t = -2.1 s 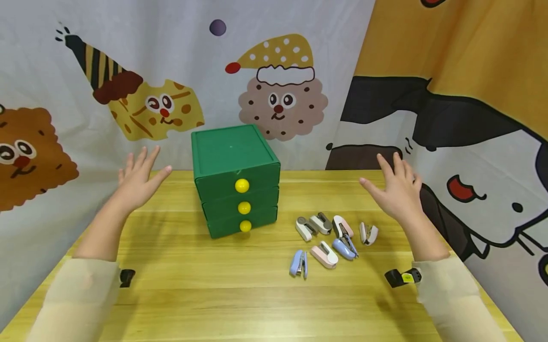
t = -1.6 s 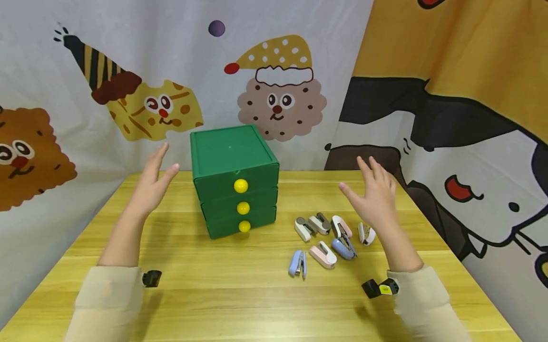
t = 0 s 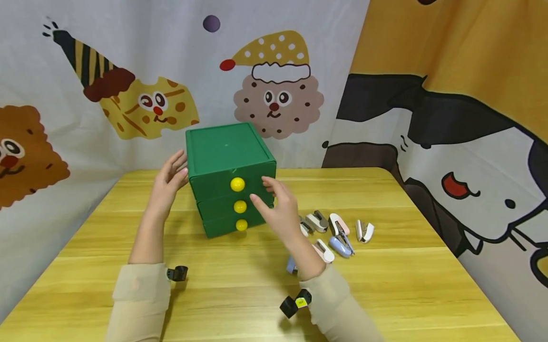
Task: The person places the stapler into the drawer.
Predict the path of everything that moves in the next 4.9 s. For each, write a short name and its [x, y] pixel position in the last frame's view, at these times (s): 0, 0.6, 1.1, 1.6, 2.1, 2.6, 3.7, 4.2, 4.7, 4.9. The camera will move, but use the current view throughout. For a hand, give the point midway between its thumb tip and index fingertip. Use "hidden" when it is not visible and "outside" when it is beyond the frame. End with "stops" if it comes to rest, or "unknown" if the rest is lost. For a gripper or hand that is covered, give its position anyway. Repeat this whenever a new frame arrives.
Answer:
green drawer with yellow knob: [235, 181] [235, 181] [234, 182] [236, 187] [239, 197] [242, 207] stops
right hand: [257, 187] [242, 185] [235, 184] [238, 191] [241, 203] [246, 216] [267, 207] [292, 192] [302, 196] [302, 202]

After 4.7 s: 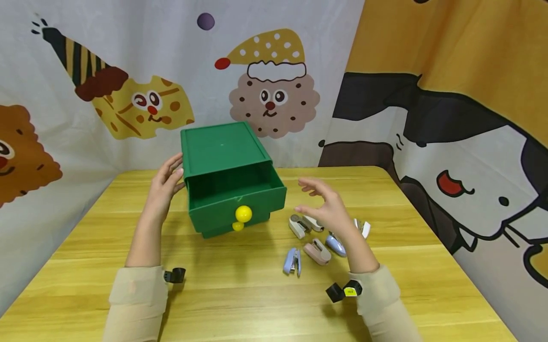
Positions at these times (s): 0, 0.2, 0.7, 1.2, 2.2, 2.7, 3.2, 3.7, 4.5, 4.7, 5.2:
gray and white mini stapler: [298, 226] [298, 226] [298, 226] [298, 226] [299, 225] [302, 214] [305, 201] [303, 182] [263, 168] [250, 168] [223, 176]
right hand: [298, 195] [299, 201] [298, 212] [297, 221] [296, 226] [298, 214] [301, 200] [299, 180] [258, 165] [245, 166] [216, 175]

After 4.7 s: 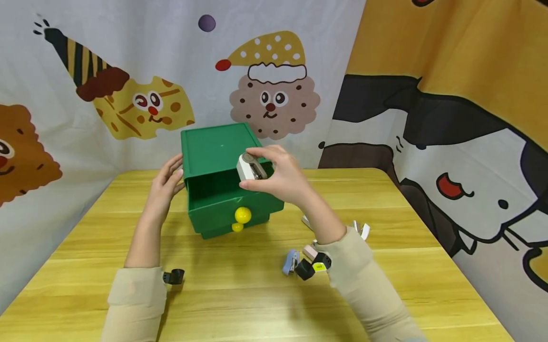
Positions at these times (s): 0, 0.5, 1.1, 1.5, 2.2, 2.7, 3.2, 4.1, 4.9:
gray and white mini stapler: [250, 169] [223, 176] [213, 184] [211, 187] [206, 193] [202, 200] stops
right hand: [245, 167] [216, 175] [205, 184] [203, 187] [201, 192] [204, 190] [223, 182] [293, 187] [309, 200]

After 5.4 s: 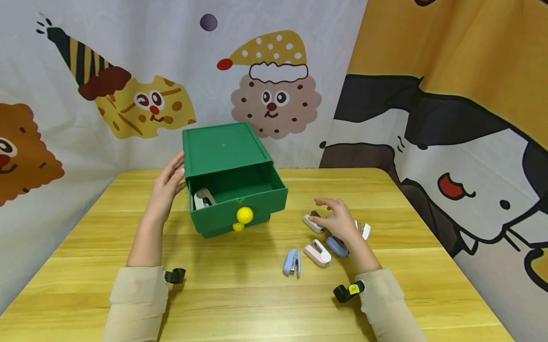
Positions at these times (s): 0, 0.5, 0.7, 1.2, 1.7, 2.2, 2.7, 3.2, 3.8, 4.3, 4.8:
gray and white mini stapler: [314, 222] [314, 222] [314, 222] [314, 221] [314, 220] [315, 214] [315, 207] [315, 199] [296, 182] [265, 178] [242, 180]
right hand: [313, 209] [314, 215] [314, 217] [315, 219] [315, 217] [315, 213] [314, 205] [313, 196] [294, 178] [264, 174] [240, 177]

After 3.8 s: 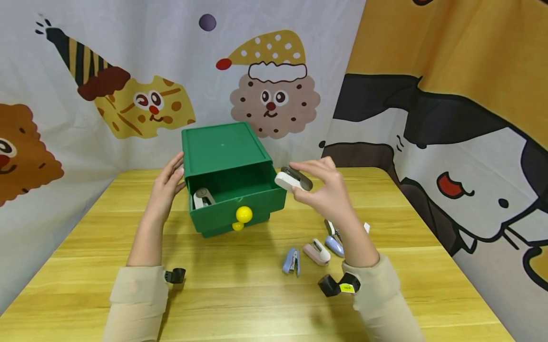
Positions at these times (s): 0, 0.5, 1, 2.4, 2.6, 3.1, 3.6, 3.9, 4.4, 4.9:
gray and white mini stapler: [294, 181] [263, 177] [241, 179] [230, 194] stops
right hand: [293, 177] [263, 173] [239, 176] [227, 180] [231, 177] [257, 178] [280, 191] [289, 199] [294, 221] [299, 240]

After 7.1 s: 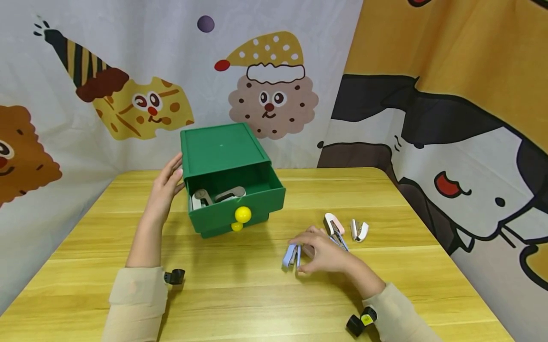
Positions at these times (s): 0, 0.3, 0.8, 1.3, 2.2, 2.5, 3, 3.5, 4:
light blue mini stapler: [292, 256] [294, 250] [300, 238] [300, 219] [276, 173] [266, 170] [259, 173] [259, 178] [258, 185]
right hand: [294, 259] [296, 252] [302, 240] [302, 220] [276, 174] [266, 170] [260, 173] [260, 177] [263, 181]

